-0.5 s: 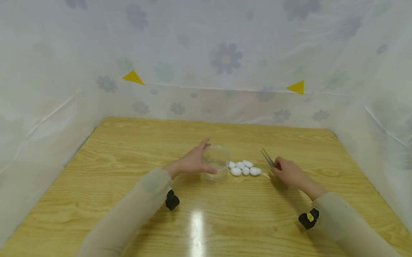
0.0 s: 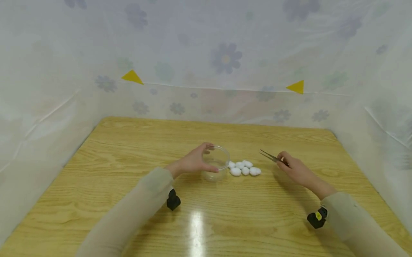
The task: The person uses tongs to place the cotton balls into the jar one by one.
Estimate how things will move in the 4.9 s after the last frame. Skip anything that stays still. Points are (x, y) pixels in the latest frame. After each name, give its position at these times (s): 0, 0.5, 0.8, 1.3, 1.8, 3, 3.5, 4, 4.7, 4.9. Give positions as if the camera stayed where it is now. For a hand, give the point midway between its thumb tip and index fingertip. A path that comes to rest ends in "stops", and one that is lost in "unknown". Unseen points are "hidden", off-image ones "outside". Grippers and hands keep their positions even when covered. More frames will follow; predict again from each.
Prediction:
metal tweezers: (273, 158) (272, 169) (271, 172) (271, 172) (275, 169) (274, 156) (269, 154) (263, 150) (254, 147) (251, 148)
white cotton ball: (256, 171) (256, 171) (256, 171) (254, 173) (258, 169) (256, 154) (251, 153) (245, 149) (236, 147) (234, 147)
right hand: (278, 162) (276, 172) (275, 175) (274, 176) (279, 172) (277, 160) (272, 158) (267, 155) (258, 151) (256, 151)

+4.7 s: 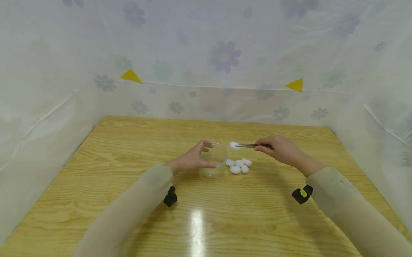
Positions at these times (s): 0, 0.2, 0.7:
metal tweezers: (252, 146) (250, 146) (243, 147)
white cotton ball: (234, 146) (232, 146) (225, 147)
right hand: (257, 149) (254, 150) (247, 150)

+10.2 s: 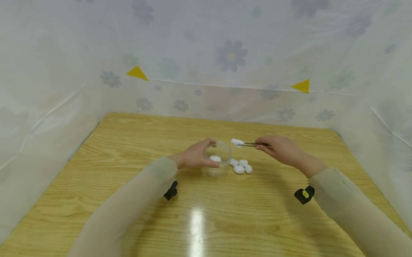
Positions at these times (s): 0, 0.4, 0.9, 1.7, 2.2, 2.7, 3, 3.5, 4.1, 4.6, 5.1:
metal tweezers: (254, 144) (246, 144) (239, 145) (234, 147) (233, 148) (234, 148) (239, 147) (249, 148) (262, 155) (265, 162) (264, 168)
white cotton ball: (237, 143) (230, 142) (223, 144) (219, 146) (219, 148) (220, 169) stops
right hand: (258, 148) (250, 147) (243, 147) (238, 149) (238, 150) (238, 150) (243, 149) (254, 151) (265, 159) (269, 165) (268, 170)

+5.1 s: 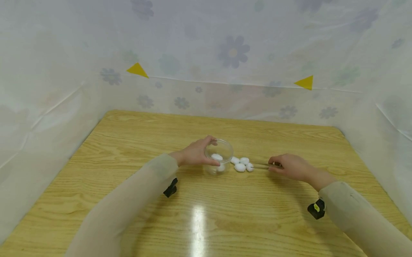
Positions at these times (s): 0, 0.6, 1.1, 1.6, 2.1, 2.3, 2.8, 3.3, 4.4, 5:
metal tweezers: (266, 166) (263, 168) (263, 168) (264, 168) (268, 166) (269, 165) (270, 161) (270, 159) (266, 149) (261, 143)
white cotton ball: (250, 167) (249, 167) (250, 167) (250, 168) (253, 165) (253, 164) (254, 160) (254, 157) (249, 146) (243, 141)
right hand: (270, 169) (267, 170) (266, 171) (267, 171) (271, 168) (273, 167) (274, 163) (273, 161) (270, 151) (264, 146)

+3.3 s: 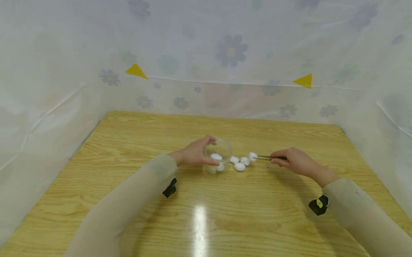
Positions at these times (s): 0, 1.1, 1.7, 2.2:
metal tweezers: (269, 158) (266, 148) (260, 142) (252, 140)
white cotton ball: (253, 156) (248, 146) (243, 140) (234, 139)
right hand: (273, 160) (269, 150) (263, 145) (254, 143)

